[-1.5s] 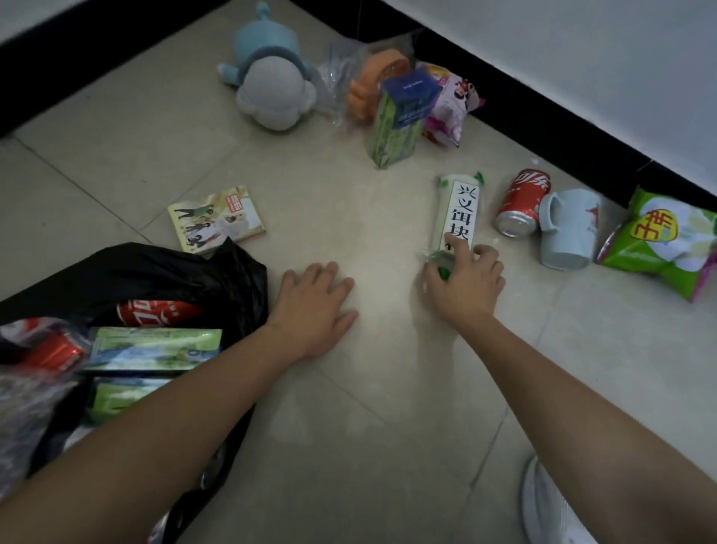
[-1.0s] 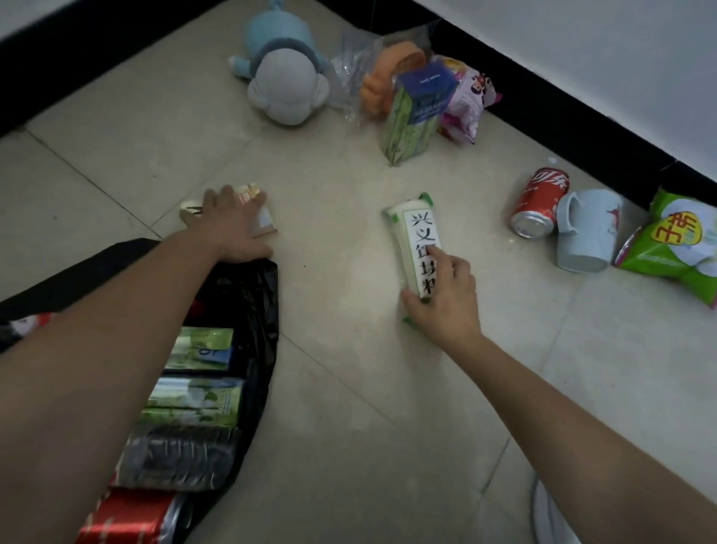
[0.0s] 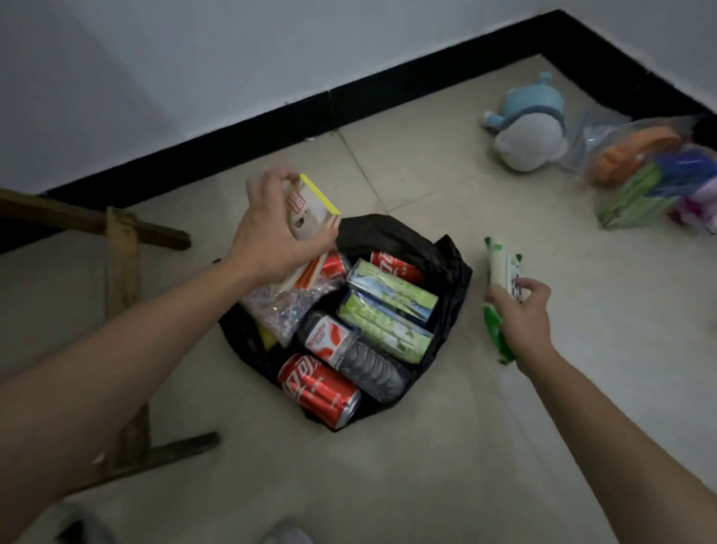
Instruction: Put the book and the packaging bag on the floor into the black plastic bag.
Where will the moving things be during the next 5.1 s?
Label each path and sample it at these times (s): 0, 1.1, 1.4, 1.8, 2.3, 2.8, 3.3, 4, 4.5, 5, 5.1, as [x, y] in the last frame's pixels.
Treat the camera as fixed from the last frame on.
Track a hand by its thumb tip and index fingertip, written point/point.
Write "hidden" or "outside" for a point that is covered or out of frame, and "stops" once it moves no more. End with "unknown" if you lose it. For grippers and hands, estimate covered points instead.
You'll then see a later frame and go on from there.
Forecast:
small yellow illustrated book: [310, 219] [295, 294] stops
white and green rice cake packet: [503, 294] [366, 282] stops
black plastic bag: [347, 320] [341, 321] [338, 322] [335, 281] [342, 291] [352, 288] [344, 293] [348, 296] [359, 286] stops
left hand: [335, 229]/[296, 175] [274, 248]/[254, 217] [245, 236]/[244, 248] [232, 170]/[238, 170] [255, 169]/[257, 170] [280, 235]/[215, 200] [246, 312]/[253, 316] [251, 332]/[246, 354] [257, 306]/[252, 310] [314, 303]/[297, 304] [309, 298]/[295, 295]
right hand: [487, 289]/[515, 282] [384, 238]/[383, 213] [384, 226]/[386, 225] [434, 161]/[433, 161] [461, 264]/[458, 259] [401, 318]/[463, 310] [401, 354]/[402, 378] [422, 354]/[427, 346] [433, 315]/[425, 268] [425, 262]/[437, 256] [447, 242]/[443, 253]

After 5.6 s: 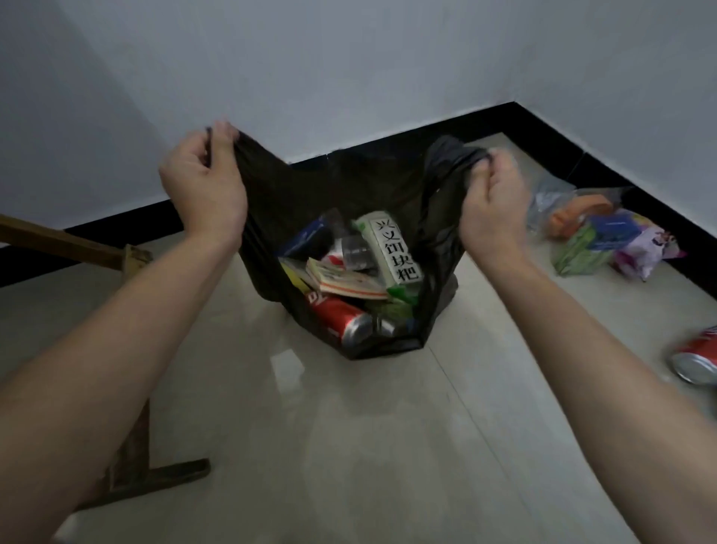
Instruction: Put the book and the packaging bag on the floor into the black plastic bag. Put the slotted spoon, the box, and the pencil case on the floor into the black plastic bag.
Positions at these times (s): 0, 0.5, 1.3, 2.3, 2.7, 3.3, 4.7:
black plastic bag: [350, 247] [352, 290] [360, 298] stops
orange slotted spoon in clear wrap: [577, 214] [577, 214] [577, 214] [545, 238] [493, 299] [544, 282] [331, 276]
green and purple box: [595, 242] [595, 242] [594, 242] [592, 271] [567, 329] [595, 249] [380, 254]
left hand: [222, 121]/[244, 142] [274, 214]/[268, 242] [531, 213]/[520, 177] [530, 268]/[522, 229] [499, 320]/[465, 294] [563, 315]/[529, 298] [366, 289]/[314, 284]
right hand: [482, 163]/[469, 168] [487, 231]/[480, 241] [575, 250]/[618, 215] [582, 262]/[613, 250] [561, 352]/[595, 343] [590, 257]/[637, 241] [381, 274]/[394, 235]

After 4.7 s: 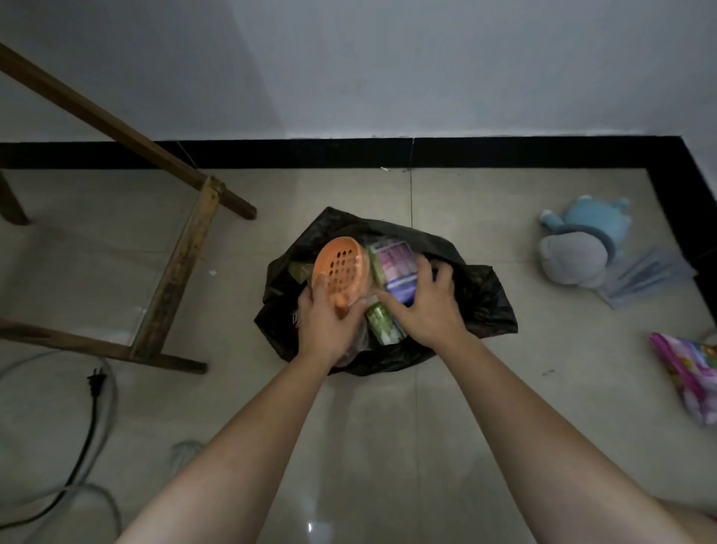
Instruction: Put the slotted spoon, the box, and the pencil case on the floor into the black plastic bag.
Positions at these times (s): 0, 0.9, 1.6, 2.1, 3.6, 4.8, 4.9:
green and purple box: [394, 270] [423, 283] [423, 283] [423, 283] [423, 283] hidden hidden
translucent pencil case: [646, 276] [646, 276] [646, 276] [650, 279] [520, 326] [358, 263] [357, 266]
pink snack bag: [690, 374] [690, 374] outside [695, 368] [588, 294] [411, 283] [411, 280]
left hand: [362, 299]/[325, 274] [489, 288]/[469, 230] [668, 337]/[681, 287] [633, 319]/[640, 284] [528, 384]/[498, 330] [362, 292]/[349, 262] [346, 278]/[344, 255]
right hand: [381, 292]/[418, 257] [607, 306]/[624, 275] outside [668, 383]/[712, 358] [616, 327]/[640, 296] [401, 304]/[418, 272] [402, 303]/[417, 269]

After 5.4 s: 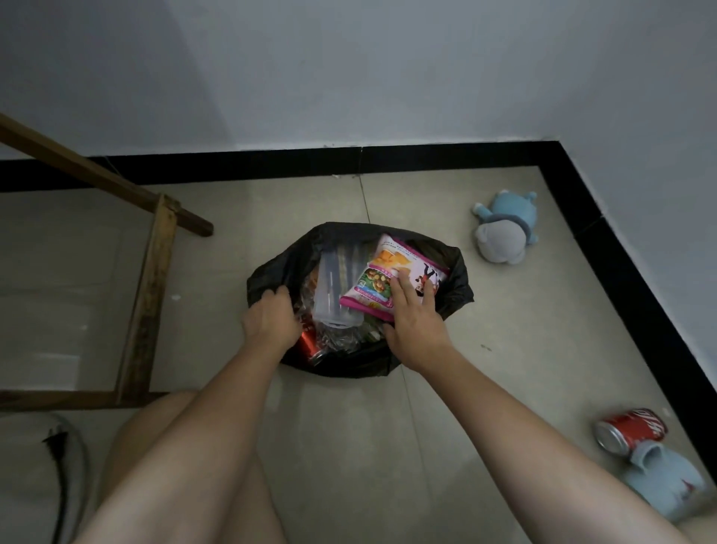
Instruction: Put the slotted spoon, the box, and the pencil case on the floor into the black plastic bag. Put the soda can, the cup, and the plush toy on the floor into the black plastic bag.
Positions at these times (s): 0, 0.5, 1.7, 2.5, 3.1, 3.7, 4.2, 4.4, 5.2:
black plastic bag: [358, 298] [368, 296] [274, 279] stops
pink snack bag: [392, 280] [354, 275] [384, 291] stops
red soda can: [630, 431] [630, 431] [630, 431] [634, 415] [493, 398] [456, 359] [311, 274] [327, 266] [327, 257]
pale blue mug: [665, 479] [665, 479] [665, 479] [676, 457] [555, 412] [529, 352] [428, 340] [428, 348] [346, 281]
left hand: [298, 314]/[284, 296] [269, 258]/[269, 270] [518, 354]/[507, 317] [647, 432]/[628, 397] [503, 412]/[477, 377] [476, 386]/[449, 352] [335, 286]/[300, 276] [339, 274]/[315, 250] [295, 261]/[255, 233]
right hand: [385, 322]/[393, 273] [355, 325]/[333, 280] [586, 406]/[615, 384] [643, 463]/[684, 452] [539, 437]/[563, 408] [505, 374]/[521, 357] [406, 367]/[432, 337] [409, 374]/[438, 342] [331, 312]/[374, 271]

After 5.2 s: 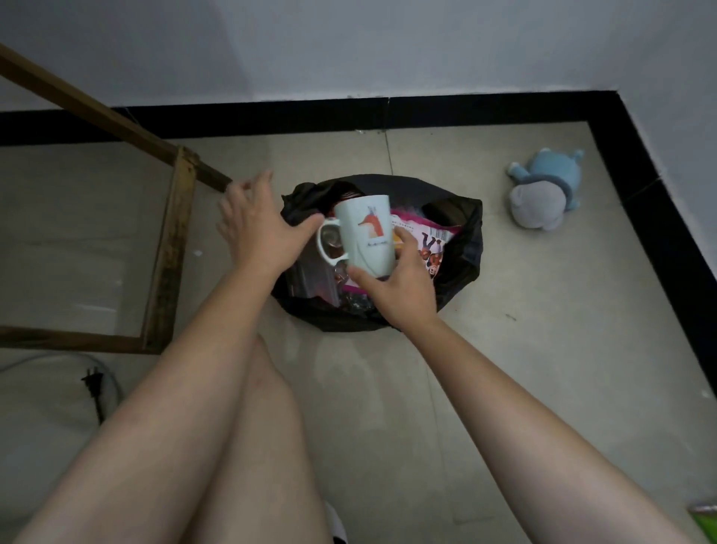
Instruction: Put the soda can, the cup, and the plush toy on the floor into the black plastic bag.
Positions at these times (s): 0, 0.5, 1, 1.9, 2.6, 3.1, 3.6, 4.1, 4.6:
black plastic bag: [375, 252] [371, 250] [363, 251] [406, 246] stops
pale blue mug: [365, 236] [297, 265] [300, 293] stops
blue and grey plush toy: [546, 188] [546, 188] [546, 188] [546, 188] [542, 203] [557, 302] [555, 321] [552, 321] [478, 210]
green chip bag: [706, 522] [706, 522] [706, 522] [706, 522] [706, 522] [706, 522] outside [583, 363] [547, 218]
left hand: [313, 215]/[272, 184] [282, 204]/[284, 221] [338, 208]/[293, 191] [544, 260]/[550, 228] [521, 245]/[539, 236] [545, 355]/[548, 296] [552, 356]/[563, 300] [552, 335]/[547, 291] [470, 246]/[441, 192]
right hand: [349, 269]/[395, 228] [308, 314]/[301, 258] [459, 251]/[469, 218] [527, 355]/[555, 341] [525, 357]/[556, 343] [546, 367]/[561, 353] [708, 509]/outside [568, 359]/[616, 356] [534, 228]/[582, 217]

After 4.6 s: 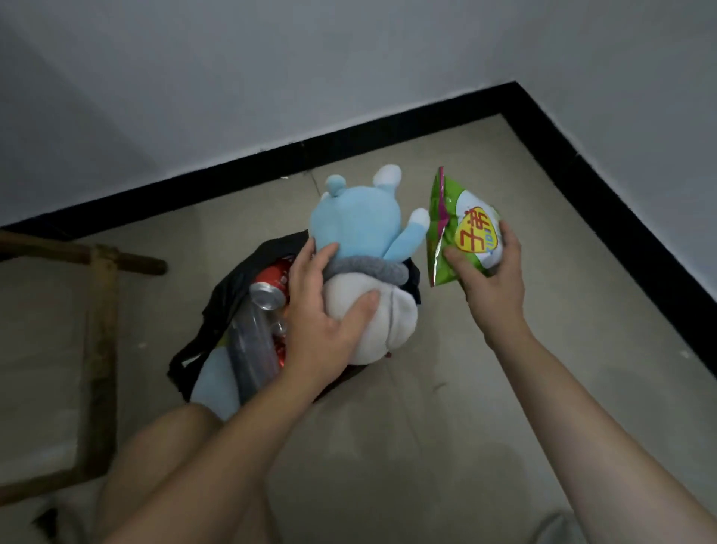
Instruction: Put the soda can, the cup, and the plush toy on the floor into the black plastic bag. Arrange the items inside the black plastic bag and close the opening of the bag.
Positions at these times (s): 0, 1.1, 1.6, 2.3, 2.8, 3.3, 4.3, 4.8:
black plastic bag: [286, 325] [286, 325] [294, 318] [299, 307] [307, 303] [305, 298] [298, 294] [293, 298]
pink snack bag: [340, 292] [340, 292] [340, 292] [340, 292] [381, 296] [367, 273] [364, 257] [364, 257]
blue and grey plush toy: [362, 264] [279, 343] stops
green chip bag: [464, 230] [298, 326] [290, 323] [287, 307] [312, 293] [318, 283] [310, 273] [309, 276]
left hand: [374, 294]/[336, 244] [221, 353]/[189, 331] [182, 317]/[192, 336] [282, 316]/[261, 288] [325, 310]/[254, 280] [343, 300]/[303, 249] [334, 276]/[280, 237] [341, 279]/[281, 241]
right hand: [446, 250]/[495, 223] [307, 360]/[325, 301] [295, 361]/[318, 294] [288, 350]/[289, 273] [405, 281]/[395, 301] [371, 268]/[370, 275] [394, 260]/[403, 262] [368, 205]/[362, 190]

